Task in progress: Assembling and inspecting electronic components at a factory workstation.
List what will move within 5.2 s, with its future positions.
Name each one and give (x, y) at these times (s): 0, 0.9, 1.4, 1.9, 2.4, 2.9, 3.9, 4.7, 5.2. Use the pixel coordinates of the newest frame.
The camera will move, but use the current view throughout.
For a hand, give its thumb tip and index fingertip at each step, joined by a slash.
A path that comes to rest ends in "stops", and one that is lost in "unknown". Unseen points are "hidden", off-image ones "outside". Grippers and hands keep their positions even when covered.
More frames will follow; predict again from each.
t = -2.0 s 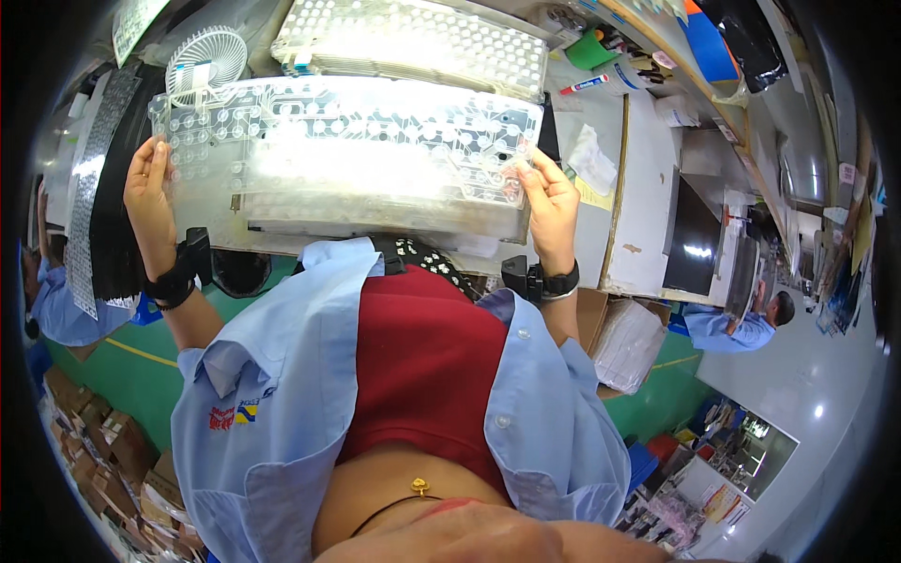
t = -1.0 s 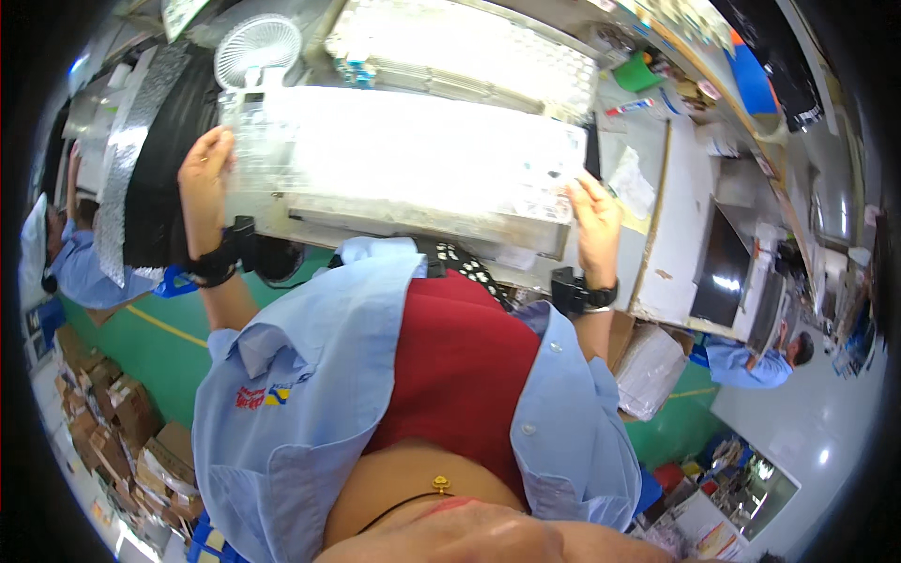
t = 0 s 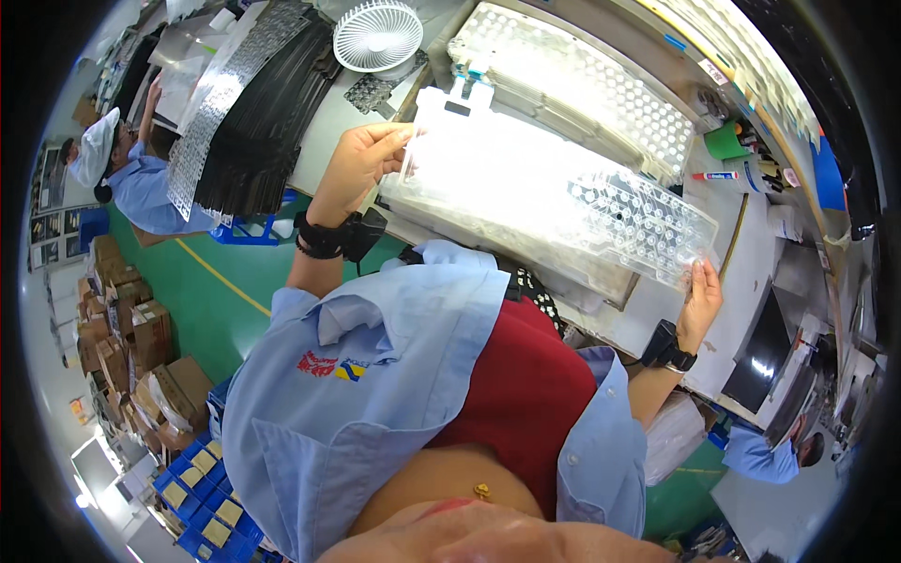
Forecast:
clear keyboard membrane sheet: (558, 189) (559, 215) (558, 207) (561, 212) (556, 210) (544, 209) (517, 210) (506, 201) (686, 193)
left hand: (403, 135)/(421, 134) (435, 149)/(431, 150) (410, 134)/(406, 136) (387, 129)/(388, 128) (378, 131)/(382, 131) (382, 139)/(385, 137) (396, 160)/(392, 130) (446, 170)/(447, 156) (523, 220)/(524, 164)
right hand: (697, 267)/(696, 254) (698, 290)/(701, 291) (693, 281)/(697, 282) (691, 279)/(693, 280) (686, 276)/(690, 279) (678, 270)/(680, 271) (588, 277)/(597, 261) (560, 278)/(615, 219) (692, 224)/(709, 195)

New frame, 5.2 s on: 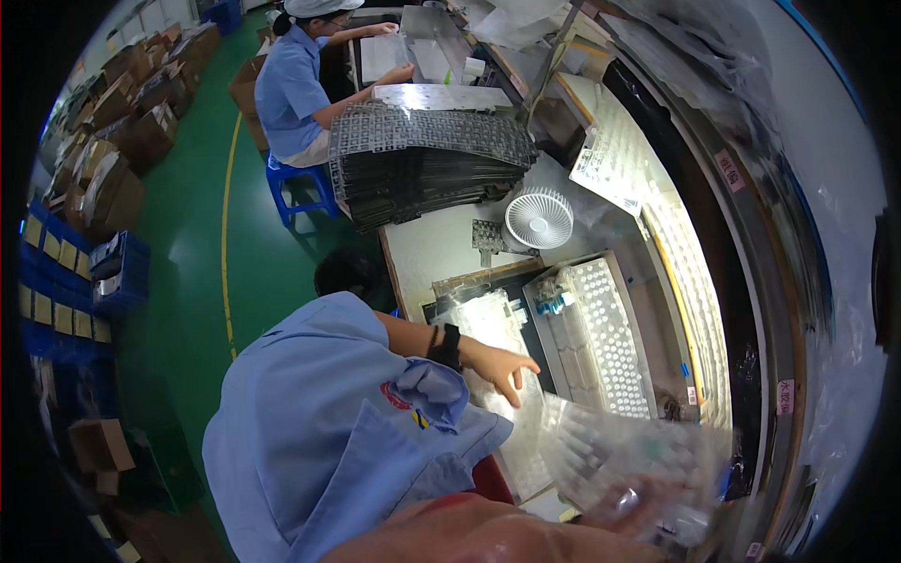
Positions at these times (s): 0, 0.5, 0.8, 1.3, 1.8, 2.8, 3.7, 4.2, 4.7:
clear keyboard membrane sheet: (619, 457) (619, 433) (595, 426) (597, 394) (610, 357) stops
left hand: (513, 407)/(536, 375) (533, 410)/(559, 406) (556, 341)/(566, 336) (558, 303)/(561, 305) (574, 275)/(575, 266) (569, 338)/(592, 339) (507, 383)/(525, 362) (516, 313)/(525, 289) (506, 370)/(528, 351)
right hand: (612, 477)/(634, 466) (606, 454)/(627, 442) (596, 458)/(617, 450) (589, 491)/(594, 487) (633, 436)/(639, 434) (585, 371)/(610, 359) (501, 413)/(528, 394) (553, 471)/(571, 474) (548, 434)/(578, 426)

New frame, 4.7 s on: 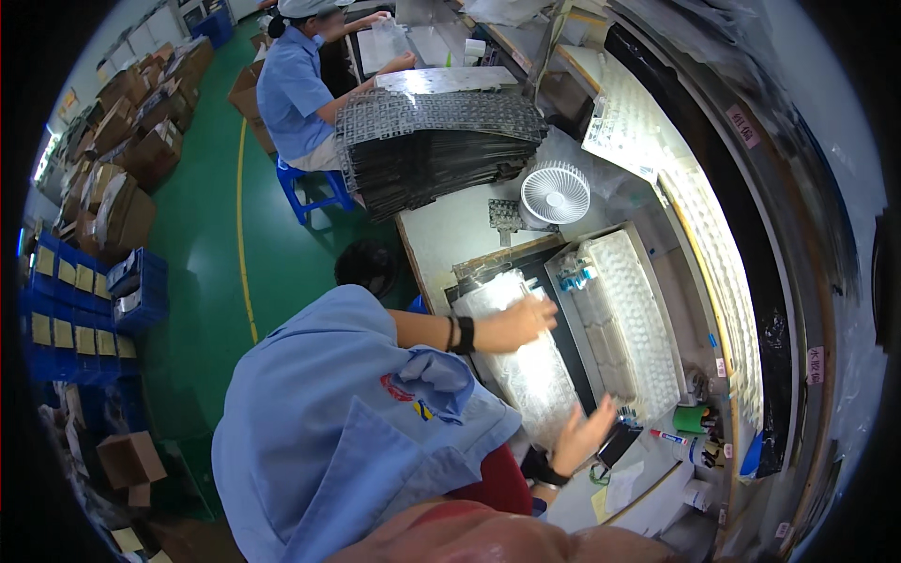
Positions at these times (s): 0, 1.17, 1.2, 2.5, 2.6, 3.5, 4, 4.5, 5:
clear keyboard membrane sheet: (527, 363) (546, 365) (549, 362) (591, 374) (582, 385) (576, 379) (574, 377) (538, 368) (618, 335)
left hand: (533, 345)/(553, 324) (502, 237)/(500, 239) (503, 233)/(500, 235) (529, 290)/(536, 284) (536, 296)/(541, 294) (518, 264)/(525, 267) (502, 247)/(509, 245) (476, 257)/(487, 259) (565, 248)/(575, 241)
right hand: (579, 408)/(608, 398) (587, 456)/(597, 443) (591, 454)/(600, 441) (625, 478)/(631, 476) (625, 488)/(630, 489) (620, 482)/(623, 482) (620, 474)/(623, 474) (589, 457)/(590, 451) (642, 428)/(654, 419)

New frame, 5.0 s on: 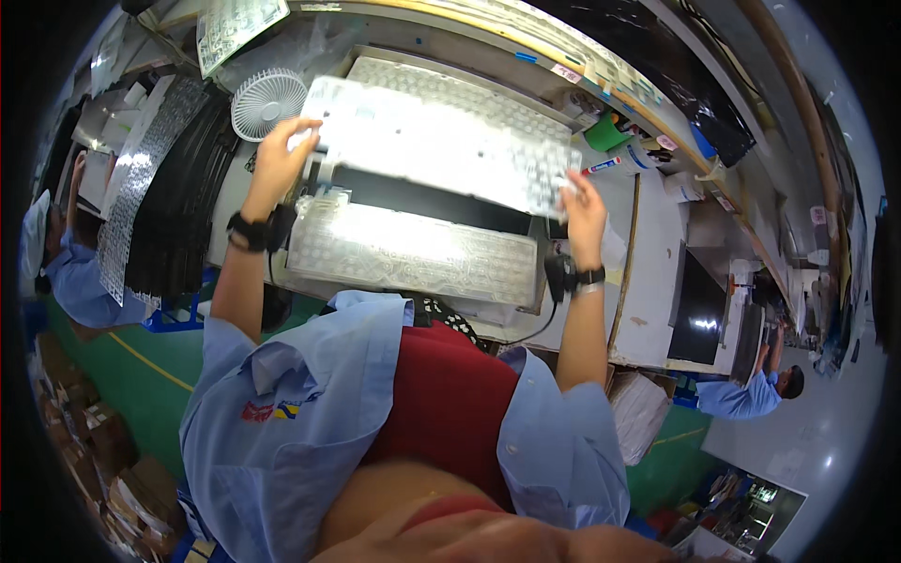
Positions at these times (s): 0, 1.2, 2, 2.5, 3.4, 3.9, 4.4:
clear keyboard membrane sheet: (443, 142) (453, 113) stops
clear keyboard membrane sheet: (414, 253) (414, 253) (414, 253) (407, 245) (407, 250) (406, 215) (394, 212)
left hand: (312, 138)/(317, 122) (372, 238)/(358, 203) (360, 221)/(354, 191) (325, 207)/(315, 202) (327, 207)/(320, 204) (256, 175)/(258, 172) (240, 176)/(242, 175)
right hand: (562, 190)/(567, 173) (468, 258)/(472, 222) (492, 258)/(504, 228) (528, 255)/(531, 247) (546, 281)/(546, 265) (537, 244)/(532, 228) (532, 229)/(525, 216)

